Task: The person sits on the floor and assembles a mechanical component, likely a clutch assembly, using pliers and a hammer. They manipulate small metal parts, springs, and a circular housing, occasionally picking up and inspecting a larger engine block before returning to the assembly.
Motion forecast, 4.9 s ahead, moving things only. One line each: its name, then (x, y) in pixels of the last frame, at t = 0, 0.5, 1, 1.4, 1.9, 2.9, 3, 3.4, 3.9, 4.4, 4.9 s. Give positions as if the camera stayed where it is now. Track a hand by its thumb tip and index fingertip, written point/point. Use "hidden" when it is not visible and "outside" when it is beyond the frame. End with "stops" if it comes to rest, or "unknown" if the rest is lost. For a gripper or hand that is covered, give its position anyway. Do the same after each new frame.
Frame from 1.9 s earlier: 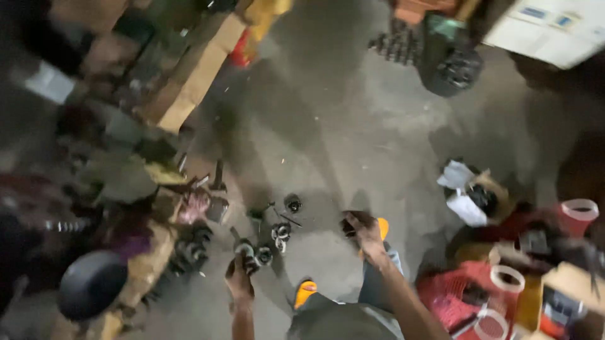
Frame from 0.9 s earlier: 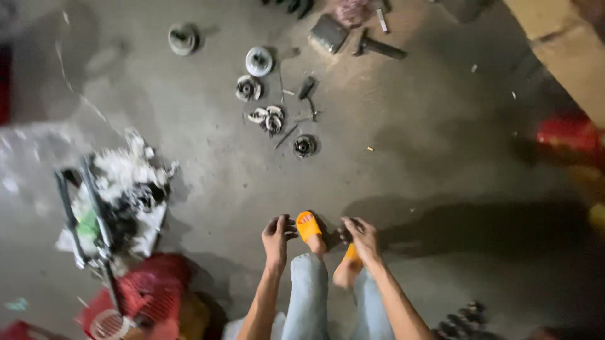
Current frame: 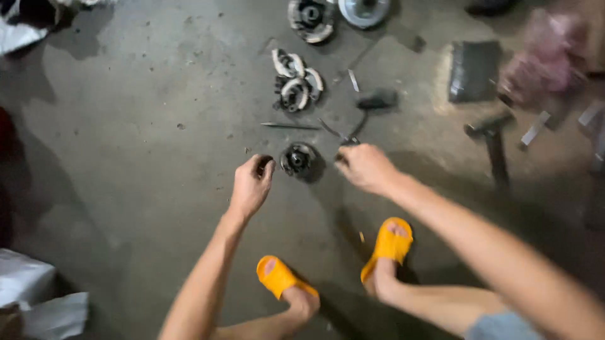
round clutch hub plate: (298, 160) (298, 160) (318, 152) (302, 156) (306, 155) (308, 154) (309, 154) (304, 155) (302, 150) stops
thin metal pry tool: (290, 126) (290, 126) (290, 126) (278, 99) (300, 130) (288, 157) (286, 159) (288, 160) (288, 161) (285, 156) (291, 157)
left hand: (270, 163)/(271, 162) (219, 175)/(219, 164) (309, 159)/(285, 121) (287, 164)/(258, 126) (289, 167)/(255, 136) (288, 168)/(259, 136) (287, 168)/(260, 137) (286, 165)/(258, 137) (286, 167)/(260, 136) (288, 167)/(260, 135) (291, 166)/(262, 135)
right hand: (340, 165)/(342, 158) (369, 108)/(373, 102) (346, 131)/(347, 128) (296, 106)/(296, 100) (309, 143)/(306, 125) (296, 161)/(296, 158) (294, 162)/(290, 160) (291, 163)/(287, 158) (293, 166)/(289, 163) (293, 160)/(293, 161) (295, 157)/(297, 158)

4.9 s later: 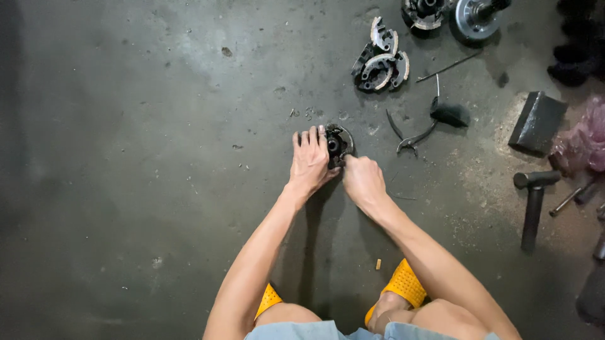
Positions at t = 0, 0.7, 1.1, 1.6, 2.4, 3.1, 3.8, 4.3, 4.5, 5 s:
round clutch hub plate: (334, 145) (334, 146) (327, 148) (338, 156) (335, 158) (328, 154) (319, 155) (320, 147) (328, 146) (328, 146)
thin metal pry tool: (352, 167) (362, 172) (410, 162) stops
steel hammer: (534, 205) (534, 205) (534, 205) (523, 203) (360, 166) (363, 206) (363, 206) (363, 206) (363, 206) (364, 201)
left hand: (337, 171)/(320, 127) (339, 170)/(319, 131) (329, 174)/(318, 133) (345, 180)/(327, 135) (348, 175)/(329, 132) (297, 164)/(295, 160) (302, 167)/(297, 164) (305, 162)/(299, 158) (304, 160)/(303, 158) (301, 106)/(307, 103)
right hand: (350, 166)/(348, 166) (363, 173)/(360, 168) (486, 173)/(507, 167) (500, 206)/(508, 208) (358, 179)/(361, 163) (356, 179)/(360, 167) (319, 130)/(321, 128) (318, 106)/(315, 105) (344, 118)/(350, 110) (362, 213)/(362, 193)

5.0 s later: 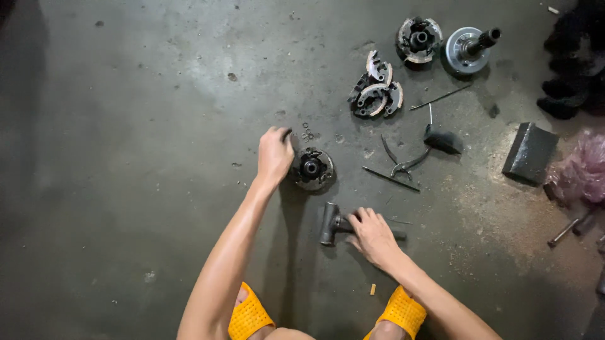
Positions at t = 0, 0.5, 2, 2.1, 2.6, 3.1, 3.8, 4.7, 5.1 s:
round clutch hub plate: (313, 169) (314, 168) (307, 182) (309, 180) (306, 175) stops
steel hammer: (354, 227) (345, 200) (441, 186) stops
curved clutch shoe: (374, 108) (374, 108) (374, 108) (374, 108) (374, 108) (374, 108) (374, 108) (360, 116) (345, 150)
small black rubber bushing: hidden hidden hidden (316, 152) (293, 155) stops
left hand: (285, 134)/(292, 131) (325, 190)/(302, 150) (292, 195)/(288, 179) (294, 199)/(292, 180) (305, 183)/(303, 173) (299, 183)/(308, 169) (307, 179)/(313, 167) (306, 181)/(305, 170) (309, 181)/(307, 170)
right hand: (352, 239)/(351, 219) (344, 212)/(339, 203) (328, 163)/(329, 156) (321, 159)/(319, 145) (319, 191)/(318, 187) (323, 199)/(324, 186) (324, 190)/(330, 176) (353, 128)/(351, 128) (351, 156)/(347, 138)

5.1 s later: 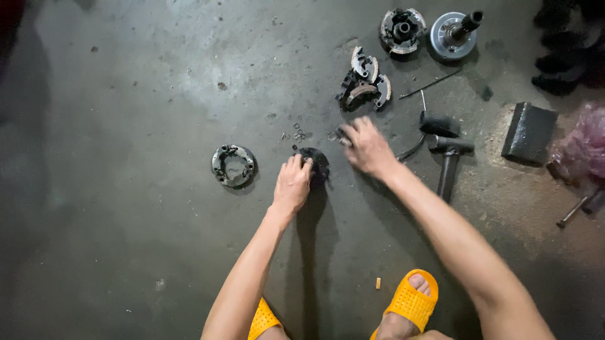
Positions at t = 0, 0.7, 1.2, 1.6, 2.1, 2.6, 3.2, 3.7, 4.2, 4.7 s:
round clutch hub plate: (311, 165) (308, 165) (309, 152) (311, 164) stops
curved clutch shoe: (344, 138) (324, 178) (265, 161) stops
curved clutch shoe: (360, 93) (360, 93) (342, 89) (348, 158) (330, 179) (329, 185) (325, 188) (329, 184) (305, 210) (305, 210)
curved clutch shoe: (347, 88) (347, 88) (347, 88) (347, 88) (347, 88) (347, 88) (347, 88) (347, 88) (347, 86) (343, 128)
left hand: (311, 172)/(308, 161) (311, 174)/(308, 163) (308, 165)/(304, 147) (311, 170)/(309, 160) (312, 174)/(311, 161) (313, 173)/(312, 162) (312, 172)/(312, 162) (312, 172)/(312, 162) (317, 170)/(308, 164) (313, 174)/(307, 164)
right hand: (351, 144)/(345, 126) (322, 195)/(324, 174) (365, 93)/(361, 87) (357, 151)/(358, 145) (331, 186)/(333, 168) (329, 190)/(332, 176) (326, 196)/(327, 177) (326, 194)/(328, 176) (354, 101)/(344, 92) (345, 122)/(340, 123)

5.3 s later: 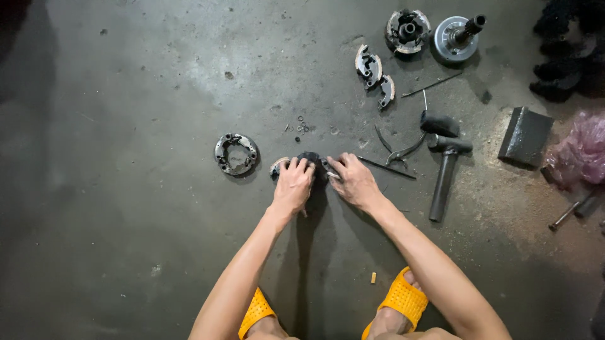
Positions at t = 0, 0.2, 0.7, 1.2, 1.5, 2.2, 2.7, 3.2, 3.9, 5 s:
round clutch hub plate: (311, 167) (311, 167) (317, 171) (317, 173) (318, 177) (319, 181) (317, 180) (292, 186) (320, 177) (313, 182)
curved clutch shoe: (278, 167) (278, 167) (279, 172) (307, 158) (308, 165) (308, 165) hidden hidden hidden hidden
curved clutch shoe: (303, 210) (303, 210) (303, 210) (299, 201) (297, 196) (314, 196) hidden hidden hidden hidden
left hand: (312, 177)/(312, 166) (313, 178)/(311, 166) (312, 180)/(310, 172) (320, 183)/(306, 159) (290, 196)/(288, 193) (312, 205)/(299, 162) (326, 204)/(323, 153) (256, 167)/(283, 159) (321, 201)/(328, 156) (288, 187)/(277, 166)
right hand: (332, 179)/(329, 162) (332, 179)/(328, 159) (355, 151)/(359, 137) (361, 178)/(368, 155) (347, 185)/(346, 156) (353, 184)/(348, 159) (357, 178)/(357, 159) (351, 169)/(346, 157) (345, 173)/(340, 165) (339, 205)/(336, 201)

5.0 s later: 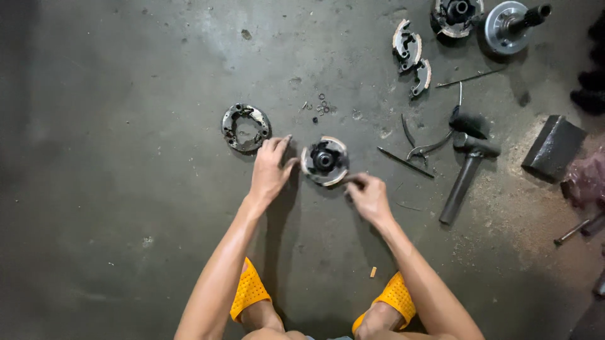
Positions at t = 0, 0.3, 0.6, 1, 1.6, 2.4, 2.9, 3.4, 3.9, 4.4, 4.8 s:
left hand: (297, 162)/(290, 139) (326, 193)/(301, 149) (324, 192)/(305, 152) (323, 188)/(304, 149) (308, 165)/(297, 137) (297, 98)/(301, 96) (296, 130)/(294, 126) (300, 165)/(302, 160) (306, 169)/(306, 166) (308, 170)/(307, 164) (313, 168)/(309, 162)
right hand: (348, 188)/(346, 184) (354, 159)/(352, 148) (344, 160)/(338, 151) (343, 157)/(337, 149) (325, 125)/(326, 120) (341, 136)/(340, 130) (323, 135)/(328, 132) (323, 116)/(323, 108) (331, 116)/(335, 109) (344, 159)/(346, 152) (359, 159)/(359, 144)

